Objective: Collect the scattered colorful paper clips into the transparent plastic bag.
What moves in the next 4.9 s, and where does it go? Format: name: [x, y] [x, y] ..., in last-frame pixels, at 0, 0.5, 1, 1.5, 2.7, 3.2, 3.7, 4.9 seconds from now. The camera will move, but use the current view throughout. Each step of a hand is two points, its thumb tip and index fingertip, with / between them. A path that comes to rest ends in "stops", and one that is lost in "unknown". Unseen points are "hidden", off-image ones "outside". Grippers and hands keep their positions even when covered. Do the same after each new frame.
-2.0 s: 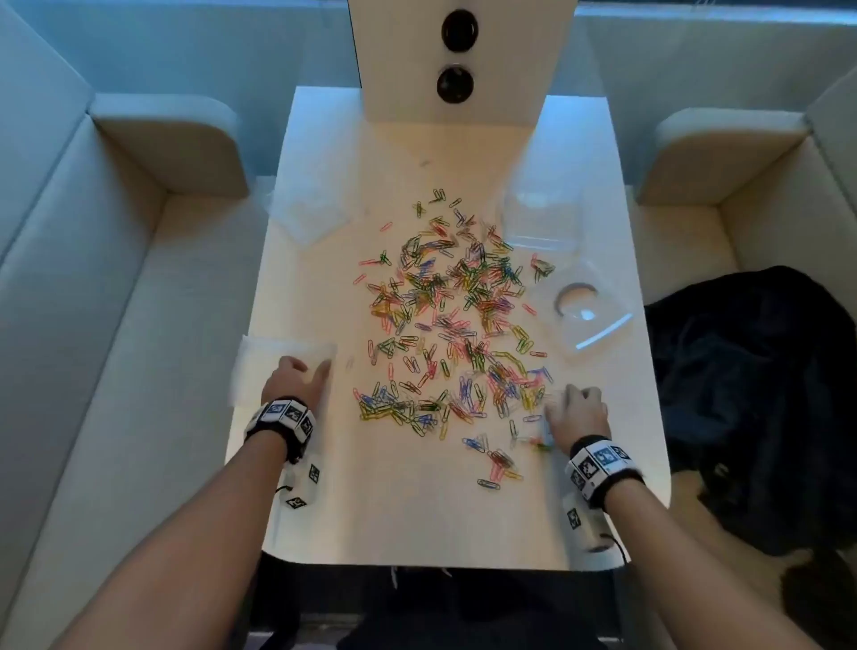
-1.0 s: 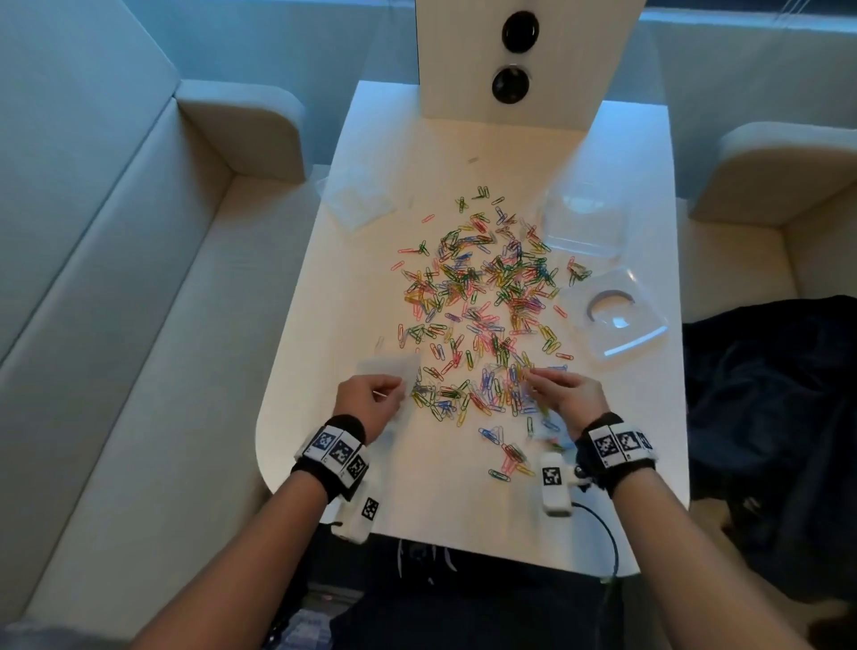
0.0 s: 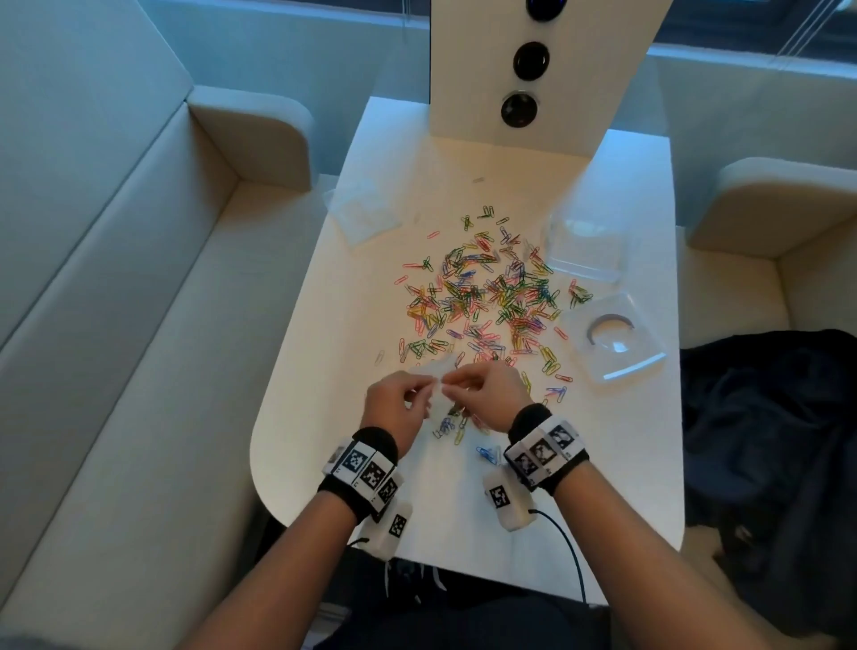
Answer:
small transparent plastic bag: [434, 381] [299, 377] [354, 390] [381, 398] [393, 385] [391, 391] [414, 402] [428, 396]
left hand: [428, 389]/[434, 380] [295, 377]/[300, 369] [346, 411]/[349, 407] [398, 408]/[400, 406] [405, 399]/[408, 390] [393, 406]/[398, 396] [421, 419]/[425, 411] [418, 403]/[427, 393]
right hand: [449, 387]/[446, 384] [390, 429]/[360, 399] [435, 411]/[428, 404] [436, 386]/[431, 376] [519, 436]/[525, 417] [489, 466]/[505, 439] [515, 428]/[518, 422] [506, 430]/[520, 410]

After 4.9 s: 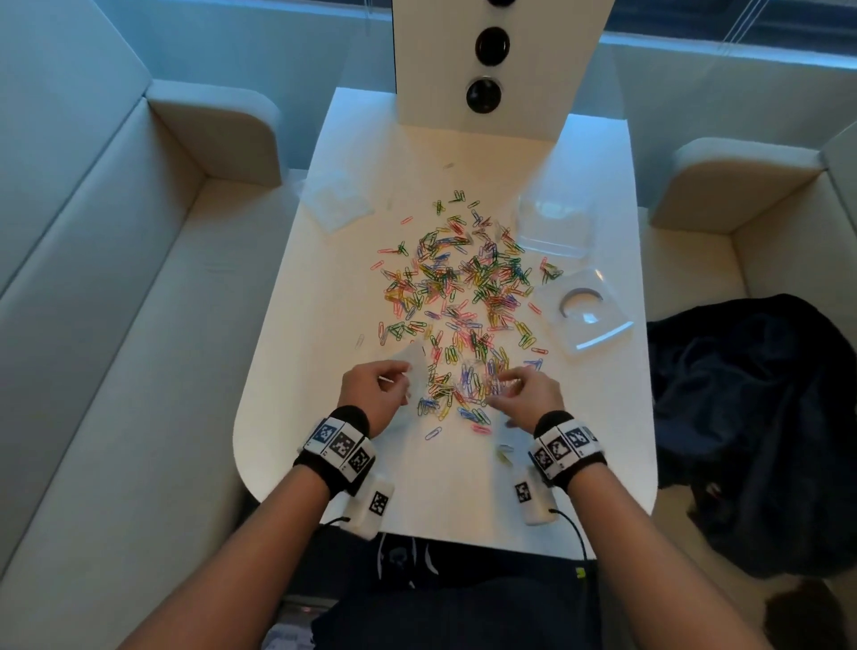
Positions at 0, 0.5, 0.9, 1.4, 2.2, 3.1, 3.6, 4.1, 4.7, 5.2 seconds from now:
small transparent plastic bag: [408, 371] [392, 378] [390, 379] [409, 364] [411, 361] [411, 356] [433, 366] [435, 361] [431, 363] [416, 357]
left hand: [399, 378]/[407, 369] [386, 381]/[393, 368] [386, 386]/[393, 375] [406, 374]/[410, 363] [402, 371]/[410, 360] [404, 363]/[412, 352] [426, 364]/[433, 353] [426, 365]/[433, 354] [423, 363]/[431, 352] [403, 363]/[410, 349]
right hand: [486, 400]/[499, 381] [452, 418]/[467, 376] [476, 391]/[472, 390] [432, 364]/[425, 355] [487, 360]/[491, 352] [513, 370]/[512, 364] [448, 362]/[443, 355] [456, 359]/[459, 343] [435, 351]/[441, 360] [462, 356]/[459, 351]

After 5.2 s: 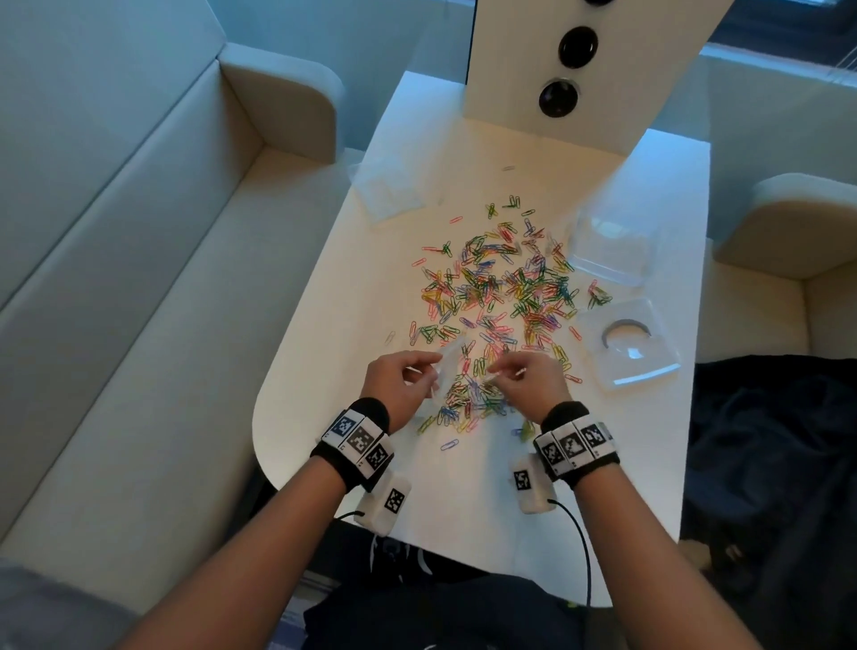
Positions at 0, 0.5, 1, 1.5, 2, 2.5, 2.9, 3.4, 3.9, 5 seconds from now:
small transparent plastic bag: [446, 369] [418, 364] [448, 359] [418, 372] [325, 328] [364, 346] [391, 350] [399, 358] [372, 346] [404, 356]
left hand: [431, 372]/[441, 358] [400, 363]/[409, 347] [435, 367]/[441, 354] [408, 359]/[420, 344] [311, 334]/[321, 320] [352, 351]/[363, 339] [381, 356]/[392, 342] [384, 353]/[396, 338] [361, 339]/[368, 321] [396, 358]/[407, 344]
right hand: [493, 374]/[490, 368] [479, 395]/[486, 393] [481, 355]/[478, 347] [432, 359]/[426, 349] [399, 365]/[381, 338] [457, 353]/[448, 354] [459, 330]/[460, 320] [404, 364]/[403, 347] [421, 438]/[400, 401] [422, 346]/[422, 337]

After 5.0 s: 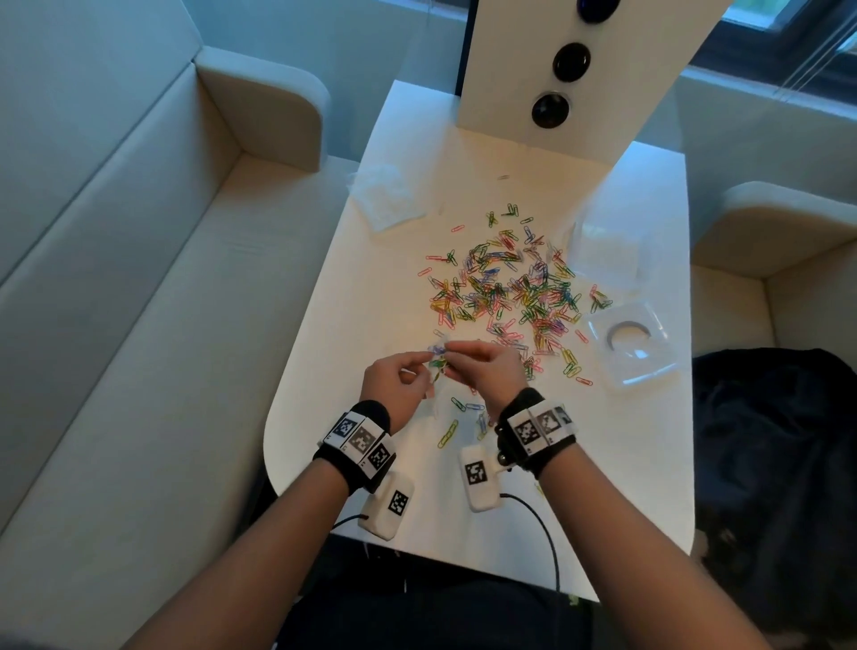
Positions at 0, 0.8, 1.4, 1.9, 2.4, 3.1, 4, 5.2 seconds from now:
small transparent plastic bag: [431, 369] [434, 384] [422, 398] [445, 392] [468, 389] [437, 360] [481, 363] [462, 348]
left hand: [423, 372]/[432, 356] [424, 389]/[430, 369] [408, 389]/[417, 378] [433, 393]/[436, 381] [463, 382]/[468, 374] [420, 349]/[434, 333] [471, 361]/[481, 350] [451, 335]/[457, 320]
right hand: [449, 358]/[448, 349] [448, 395]/[438, 377] [501, 462]/[557, 425] [502, 406]/[501, 406] [475, 378]/[474, 373] [500, 402]/[537, 355] [499, 346]/[494, 341] [550, 301]/[577, 294]

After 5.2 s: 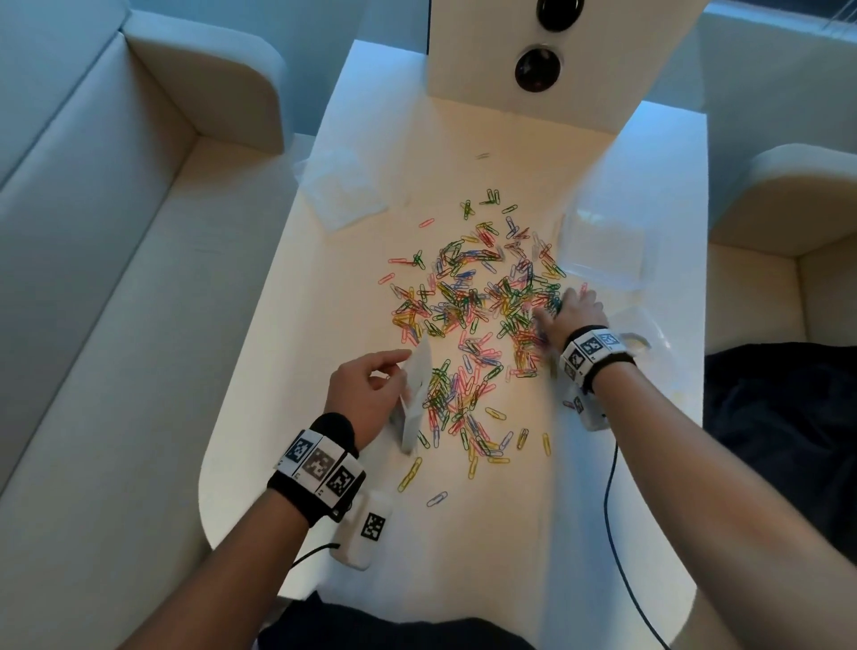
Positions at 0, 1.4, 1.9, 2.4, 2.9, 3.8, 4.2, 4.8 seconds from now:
small transparent plastic bag: [415, 386] [438, 406] [412, 395] [385, 395] [406, 381] [407, 368] [401, 367] [405, 375]
clear square plastic lid with round recess: [640, 346] [623, 359] stops
left hand: [401, 371]/[409, 350] [428, 385]/[440, 366] [395, 377]/[398, 349] [373, 366]/[384, 362] [408, 345]/[412, 338] [395, 343]/[400, 331] [385, 346]/[393, 334] [394, 349]/[401, 338]
right hand: [534, 309]/[568, 298] [463, 394]/[436, 372] [520, 359]/[520, 321] [524, 344]/[521, 337] [429, 351]/[422, 340] [523, 283]/[511, 241] [525, 280]/[527, 262] [526, 290]/[526, 285]

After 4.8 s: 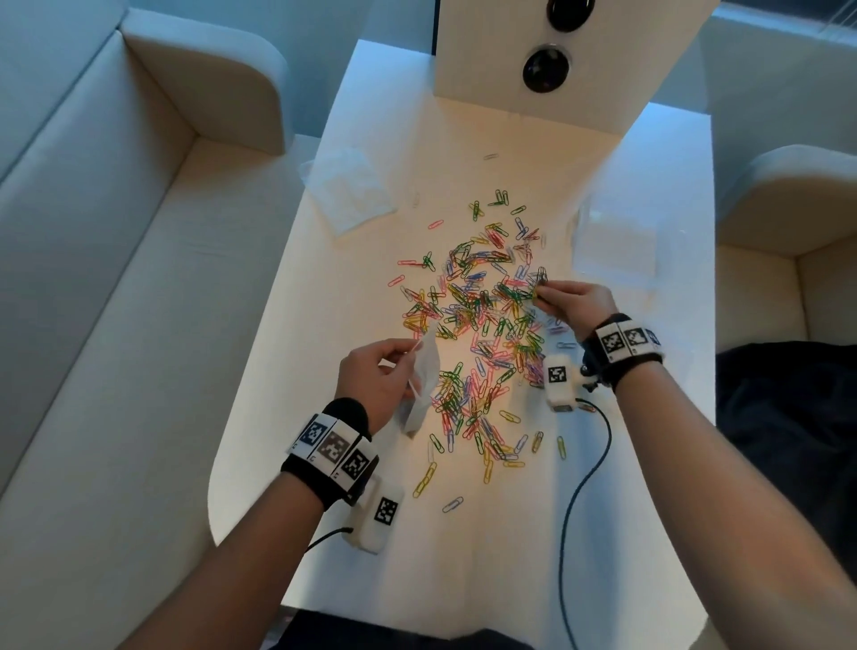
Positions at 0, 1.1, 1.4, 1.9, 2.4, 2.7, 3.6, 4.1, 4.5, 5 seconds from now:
small transparent plastic bag: [422, 379] [425, 389] [379, 353] [343, 307] [355, 323] [366, 343] [407, 339] [388, 338] [375, 335] [378, 341]
left hand: [411, 353]/[417, 341] [418, 353]/[430, 339] [356, 325]/[369, 305] [342, 302]/[348, 287] [363, 322]/[370, 309] [373, 344]/[379, 331] [398, 338]/[403, 325] [372, 321]/[380, 304] [359, 313]/[367, 299] [364, 322]/[371, 306]
right hand: [540, 292]/[539, 287] [430, 361]/[429, 363] [457, 275]/[450, 270] [464, 171]/[484, 146] [459, 241]/[468, 223] [485, 268]/[483, 275] [407, 325]/[413, 319] [420, 308]/[401, 318] [412, 231]/[410, 194] [484, 220]/[482, 196]

